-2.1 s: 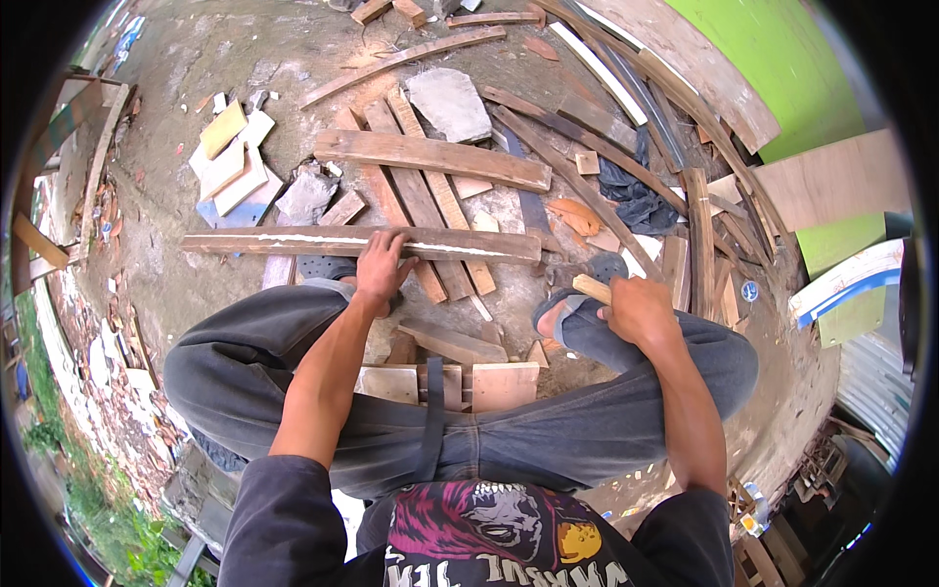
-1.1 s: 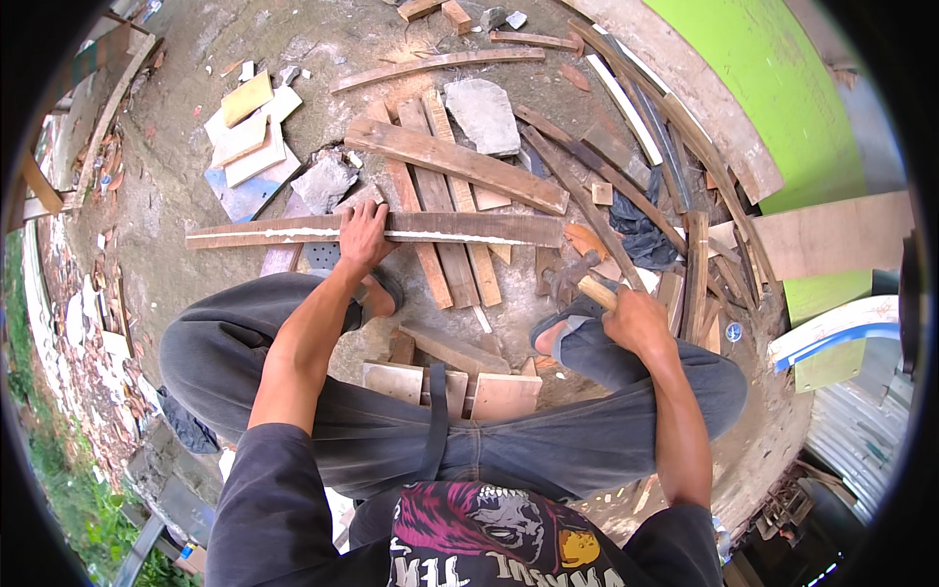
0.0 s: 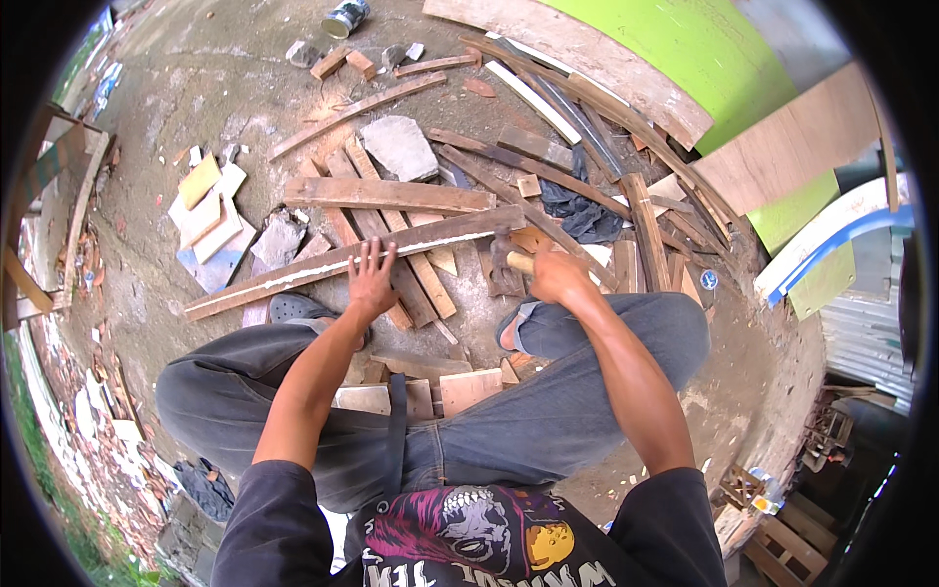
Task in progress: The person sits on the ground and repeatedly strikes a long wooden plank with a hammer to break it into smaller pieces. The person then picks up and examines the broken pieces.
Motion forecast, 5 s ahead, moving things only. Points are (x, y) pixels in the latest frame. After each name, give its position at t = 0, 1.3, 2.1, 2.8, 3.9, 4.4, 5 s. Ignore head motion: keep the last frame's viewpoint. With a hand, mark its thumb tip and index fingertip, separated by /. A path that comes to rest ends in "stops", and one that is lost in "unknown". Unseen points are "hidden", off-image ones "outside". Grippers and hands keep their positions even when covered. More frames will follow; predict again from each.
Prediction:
long wooden plank with white glue line: (359, 255) (353, 253) (348, 251) (378, 249) (361, 247) (354, 248) (331, 256)
claw hammer with wooden handle: (521, 261) (494, 264) (436, 229) (439, 244) (439, 231) (462, 234) (480, 263)
left hand: (397, 292)/(394, 242) (412, 252)/(363, 233) (413, 259)/(369, 235) (402, 263)/(354, 240) (409, 271)/(360, 240) (417, 277)/(369, 237) (422, 280)/(374, 233)
right hand: (537, 280)/(550, 252) (503, 278)/(521, 291) (445, 242)/(461, 251) (453, 254)/(468, 262) (458, 234)/(471, 233) (443, 252)/(447, 245) (495, 270)/(522, 265)

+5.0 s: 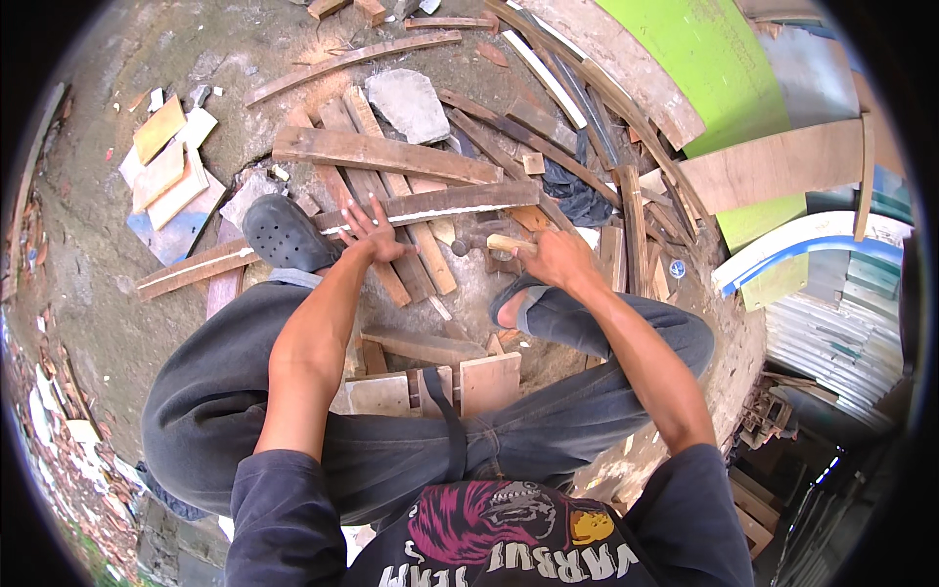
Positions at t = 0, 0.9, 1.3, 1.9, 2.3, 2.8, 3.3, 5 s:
long wooden plank with white glue line: (340, 225) (359, 213) (358, 209) (350, 220) (350, 220) (350, 220) (347, 213) (374, 220)
claw hammer with wooden handle: (502, 244) (478, 223) (470, 234) (552, 238) (513, 244) (560, 273) (560, 283) (499, 214)
left hand: (424, 252)/(370, 196) (415, 251)/(360, 199) (414, 249)/(359, 195) (377, 281)/(363, 231) (373, 273)/(354, 248) (405, 254)/(387, 213) (344, 224)/(333, 189) (387, 243)/(366, 198)
right hand: (521, 254)/(544, 251) (475, 247)/(478, 259) (470, 258)/(473, 262) (580, 267)/(587, 259) (554, 266)/(559, 253) (581, 298)/(597, 282) (578, 305)/(591, 292) (502, 234)/(514, 228)

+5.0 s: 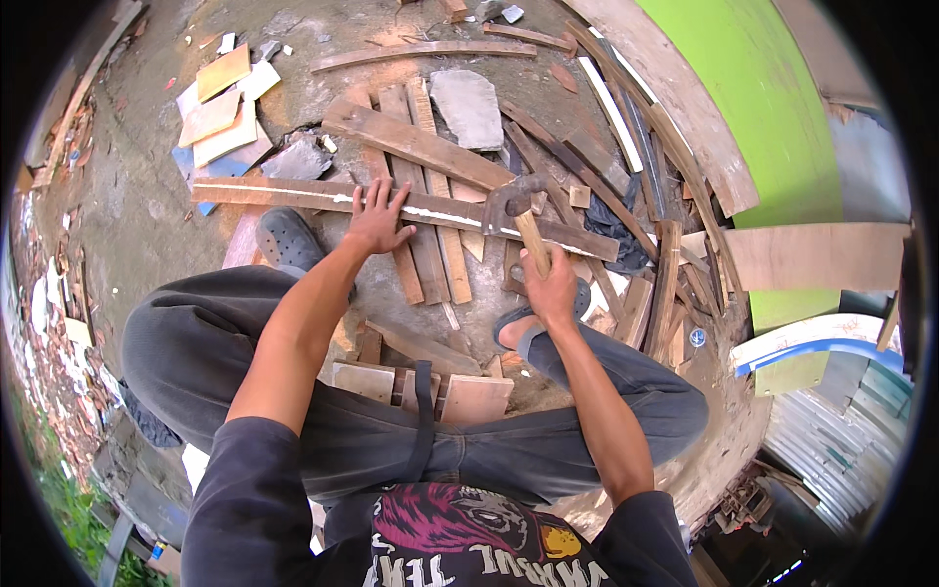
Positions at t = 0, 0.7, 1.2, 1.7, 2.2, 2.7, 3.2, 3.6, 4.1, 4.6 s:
long wooden plank with white glue line: (403, 207) (378, 206) (392, 204) (392, 199) (391, 199) (390, 198) (388, 197) (387, 196) (394, 198) (401, 197)
claw hammer with wooden handle: (528, 230) (471, 201) (439, 220) (450, 207) (481, 217) (437, 204) (446, 205) (484, 194) (501, 224) (488, 220)
left hand: (414, 232)/(404, 184) (400, 224)/(395, 177) (403, 234)/(385, 179) stops
right hand: (526, 251)/(541, 248) (477, 233)/(493, 212) (460, 246)/(465, 232) (474, 228)/(476, 217) (504, 237)/(515, 227) (447, 206)/(469, 209) (456, 212)/(469, 208) (492, 207)/(524, 214) (475, 231)/(485, 239) (466, 238)/(471, 234)

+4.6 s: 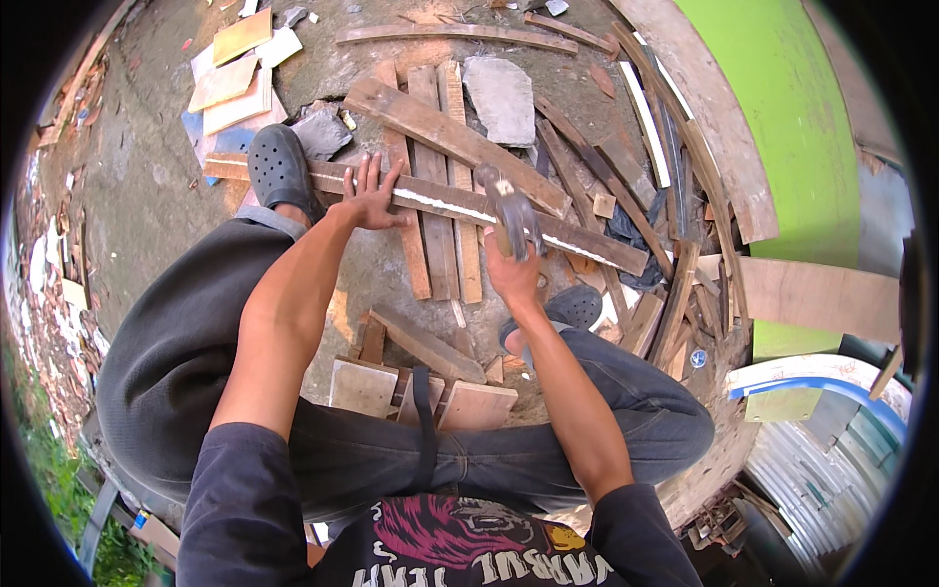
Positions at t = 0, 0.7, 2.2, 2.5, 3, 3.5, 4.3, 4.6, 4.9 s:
long wooden plank with white glue line: (420, 194) (434, 198) (451, 194) (437, 188) (437, 195) (511, 75) (321, 92) (362, 90) (450, 191)
claw hammer with wooden handle: (509, 227) (546, 280) (605, 298) (622, 291) (614, 312) (626, 304) (689, 287) (708, 306) (712, 313)
left hand: (406, 227)/(400, 161) (403, 228)/(398, 162) (414, 233)/(392, 188) (449, 226)/(454, 175) (451, 225)/(459, 179) (486, 126)/(491, 69) unknown
right hand: (484, 244)/(489, 239) (536, 278)/(540, 290) (629, 327)/(630, 319) (641, 325)/(638, 317) (628, 342)/(631, 334) (631, 342)/(645, 326) (675, 305)/(682, 293) (712, 305)/(686, 282) (718, 307)/(695, 280)

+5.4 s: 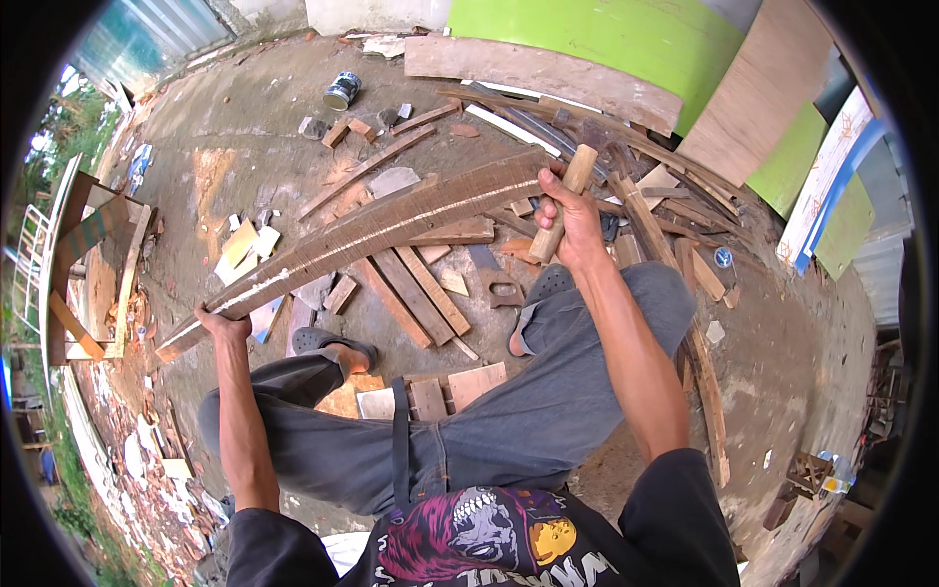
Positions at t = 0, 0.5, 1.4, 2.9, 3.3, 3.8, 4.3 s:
long wooden plank with white glue line: (352, 239) (370, 246) (375, 233) (355, 219) (351, 223) (358, 222) (352, 236)
claw hammer with wooden handle: (575, 179) (532, 163) (518, 162) (655, 211) (576, 203) (551, 225) (539, 207)
left hand: (201, 301)/(220, 287) (259, 315)/(275, 301) (447, 254)/(414, 192) (423, 209)/(417, 182) (418, 215)/(414, 186) (425, 210)/(414, 189) (424, 223)/(413, 196)
right hand: (545, 172)/(548, 165) (494, 181)/(500, 160) (478, 198)/(485, 173) (596, 180)/(598, 200) (539, 207)/(545, 231) (525, 241)/(536, 257) (522, 229)/(537, 248)

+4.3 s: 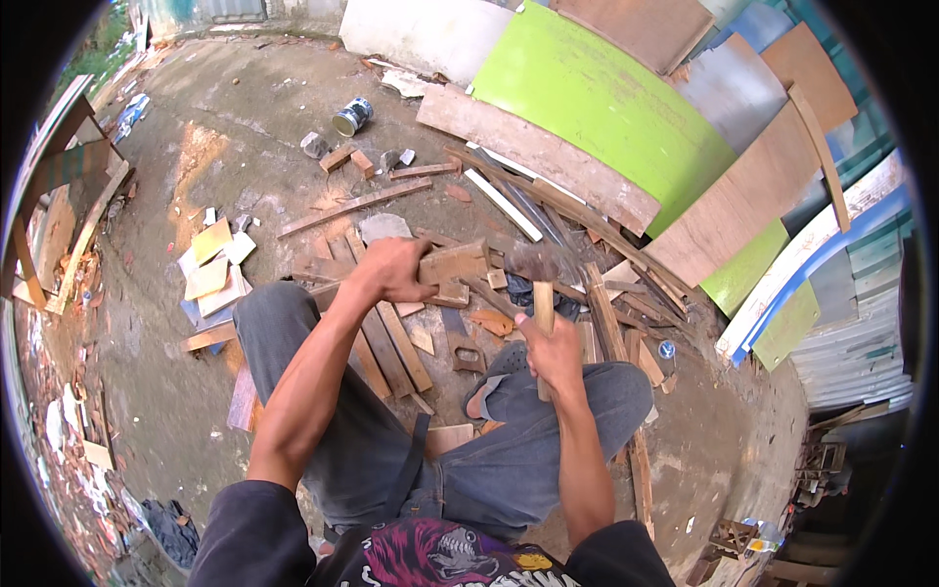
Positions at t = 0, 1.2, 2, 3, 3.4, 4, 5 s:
long wooden plank with white glue line: (359, 285) (358, 283) (355, 313) (351, 294) (352, 293) (360, 306) (339, 307)
claw hammer with wooden handle: (543, 302) (522, 298) (546, 307) (516, 295) (599, 298) (518, 270) (506, 268)
left hand: (434, 291)/(426, 261) (428, 291)/(425, 256) (439, 310)/(430, 280) (429, 298)/(419, 263) (428, 300)/(421, 263) (426, 319)/(422, 276) (443, 303)/(428, 262)
right hand: (525, 319)/(532, 336) (508, 327)/(516, 326) (525, 307)/(533, 310) (519, 320)/(527, 323) (564, 288)/(561, 306) (494, 272)/(482, 275) (495, 267)/(506, 298)

